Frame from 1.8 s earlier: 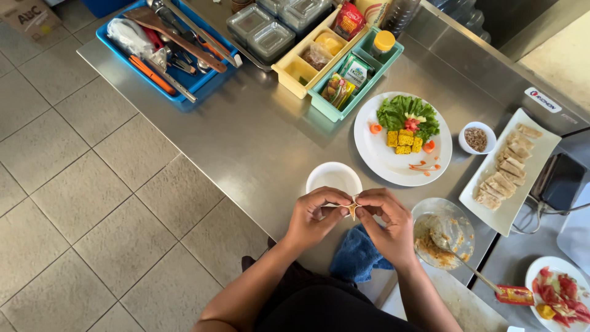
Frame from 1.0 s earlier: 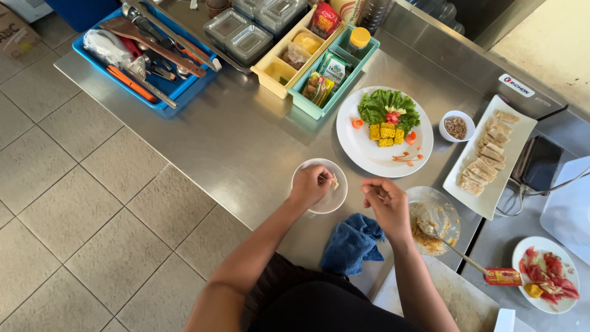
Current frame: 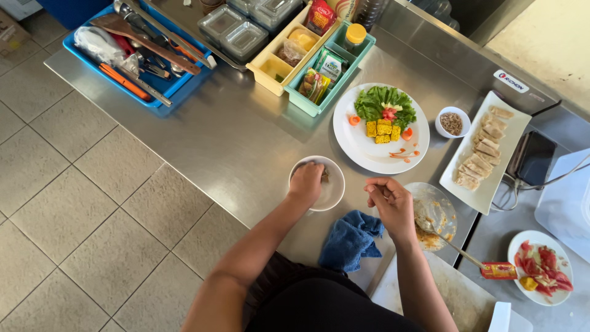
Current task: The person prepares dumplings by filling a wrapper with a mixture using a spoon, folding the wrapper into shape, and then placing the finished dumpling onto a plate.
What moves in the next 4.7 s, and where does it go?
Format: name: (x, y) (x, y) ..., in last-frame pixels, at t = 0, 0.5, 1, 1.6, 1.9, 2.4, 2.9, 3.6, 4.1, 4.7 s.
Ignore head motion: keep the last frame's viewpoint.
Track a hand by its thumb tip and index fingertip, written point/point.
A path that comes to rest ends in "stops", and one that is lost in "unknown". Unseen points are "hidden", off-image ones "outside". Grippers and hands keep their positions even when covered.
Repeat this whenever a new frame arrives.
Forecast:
small folded dumpling: (324, 174) (328, 176) (320, 174) (310, 172) stops
left hand: (317, 175)/(320, 174) (319, 175)/(321, 173) (336, 182)/(333, 181) (410, 253)/(407, 250) (449, 320)/(446, 315) outside outside outside outside (481, 303)/(485, 303)
right hand: (370, 188)/(368, 182) (372, 193)/(370, 187) (372, 204)/(371, 198) (419, 268)/(418, 272) (450, 317)/(445, 320) outside outside outside outside outside/(518, 331)

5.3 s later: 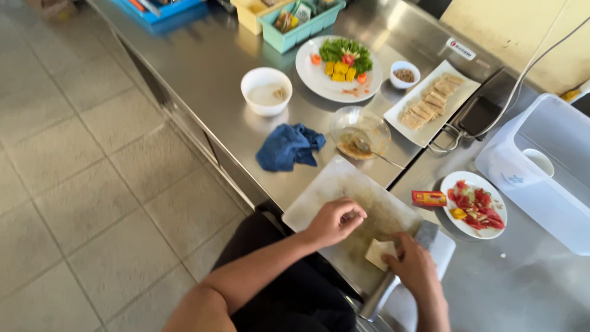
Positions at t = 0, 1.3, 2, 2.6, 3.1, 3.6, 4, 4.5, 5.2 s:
square dumpling wrapper: hidden (365, 263) (376, 282) (402, 314) (371, 300) (344, 281) (332, 259) (323, 239) (311, 214)
thin stack of square wrappers: (381, 254) (371, 262) (385, 277) (411, 288) (384, 266) stops
left hand: (362, 219)/(363, 217) (364, 269)/(363, 243) (345, 303)/(376, 283) (365, 323)/(386, 318) (340, 311)/(356, 305) (322, 266)/(331, 256) (320, 254)/(317, 248) (306, 240)/(308, 237) (304, 214)/(306, 202)
right hand: (385, 257)/(395, 238) (373, 273)/(383, 260) (374, 282)/(388, 266) (402, 300)/(401, 283) (380, 297)/(374, 273) (350, 278)/(347, 259) (342, 263)/(336, 246) (316, 254)/(327, 243) (396, 187)/(413, 178)

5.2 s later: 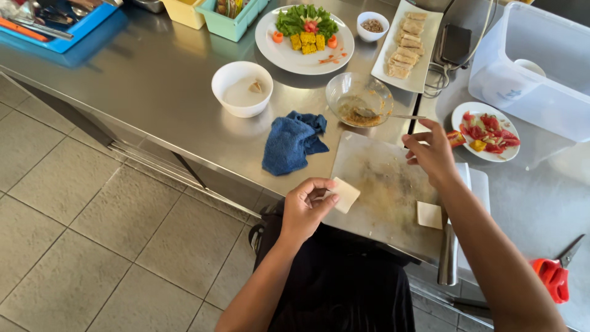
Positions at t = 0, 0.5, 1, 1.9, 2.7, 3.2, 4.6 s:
metal spoon: (387, 115) (388, 102) (386, 107) (384, 110) (408, 158) (438, 197) (498, 233)
square dumpling wrapper: (343, 195) (335, 182) (339, 176) (336, 171) (349, 169) (359, 187) hidden
left hand: (335, 197)/(333, 184) (330, 188)/(329, 173) (334, 186)/(333, 169) (332, 181)/(329, 165) (346, 178)/(339, 157) (361, 187)/(360, 172) (374, 184)/(371, 166)
right hand: (407, 135)/(418, 120) (397, 101)/(391, 100) (391, 106)/(385, 107) (398, 97)/(388, 108) (449, 155)/(432, 154) (469, 211)/(459, 205) (530, 256)/(520, 249)

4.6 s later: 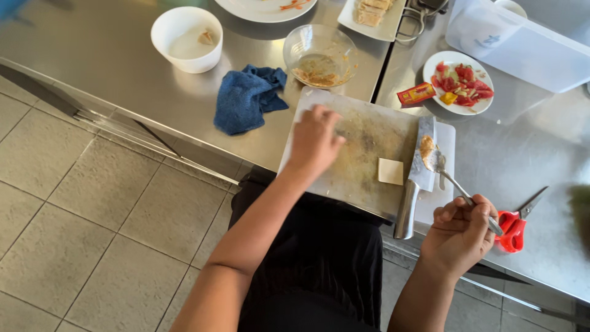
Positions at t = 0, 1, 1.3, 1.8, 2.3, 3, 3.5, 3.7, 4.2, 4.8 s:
metal spoon: (456, 184) (462, 197) (466, 199) (458, 197) (450, 199) (440, 194) (432, 191) (433, 190) (412, 183) (390, 186)
square dumpling wrapper: hidden hidden (395, 166) (374, 157) (385, 147) (368, 137) (359, 132) (363, 134) (367, 146) (366, 145)
left hand: (340, 140)/(337, 121) (390, 171)/(389, 163) (398, 156)/(393, 155) (370, 150)/(377, 140) (379, 145)/(382, 141) (370, 133)/(372, 127) (359, 128)/(363, 126) (356, 133)/(366, 126) (358, 144)/(367, 137) (355, 145)/(362, 137)
right hand: (486, 206)/(478, 200) (490, 217)/(477, 214) (494, 217)/(480, 215) (487, 217)/(479, 212) (481, 219)/(471, 211) (472, 213)/(462, 206) (464, 210)/(454, 204) (465, 209)/(455, 201) (433, 201)/(428, 191) (399, 203)/(397, 193)

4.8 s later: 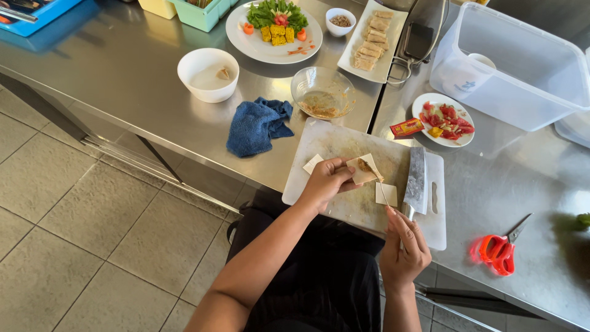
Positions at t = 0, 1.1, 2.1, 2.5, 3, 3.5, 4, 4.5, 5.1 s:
metal spoon: (386, 200) (387, 198) (388, 194) (386, 194) (398, 179) (355, 107) (343, 107) stops
square dumpling wrapper: (363, 169) (361, 170) (361, 173) (362, 175) (348, 170) (316, 156) (315, 147) (353, 171) (366, 184)
left hand: (353, 169)/(359, 162) (350, 169)/(353, 161) (350, 172)/(358, 165) (351, 175)/(359, 166) (338, 171)/(346, 160) (306, 158)/(311, 149) (304, 151)/(305, 143) (340, 177)/(340, 162) (353, 194)/(352, 173)
right hand: (396, 218)/(393, 208) (397, 221)/(394, 213) (402, 222)/(401, 215) (399, 219)/(399, 214) (419, 196)/(416, 188) (366, 106)/(364, 103) (378, 133)/(401, 110) (346, 194)/(363, 183) (361, 199)/(372, 197)

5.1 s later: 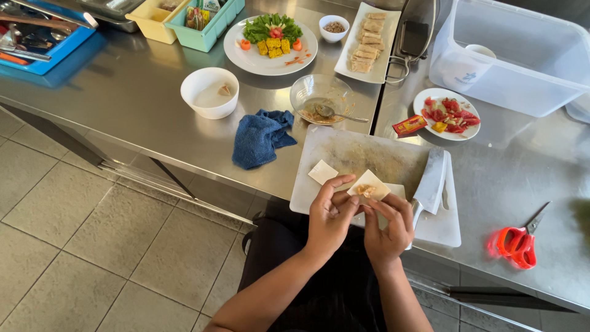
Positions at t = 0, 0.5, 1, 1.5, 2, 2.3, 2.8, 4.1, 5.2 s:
square dumpling wrapper: (369, 187) (377, 203) (352, 195) (354, 199) (358, 203) (359, 207) (358, 209) (364, 219) (364, 223)
left hand: (357, 199)/(354, 177) (356, 210)/(355, 188) (333, 198)/(340, 186) (338, 205)/(340, 196) (342, 207)/(341, 199) (344, 209)/(341, 206) (342, 211)/(338, 208) (348, 219)/(347, 215) (352, 225)/(349, 221)
right hand: (366, 203)/(376, 200) (387, 218)/(386, 213) (360, 210)/(361, 205) (362, 213)/(361, 208) (367, 218)/(367, 212) (368, 220)/(369, 214) (369, 220)/(372, 218) (371, 227)/(379, 223) (372, 230)/(380, 228)

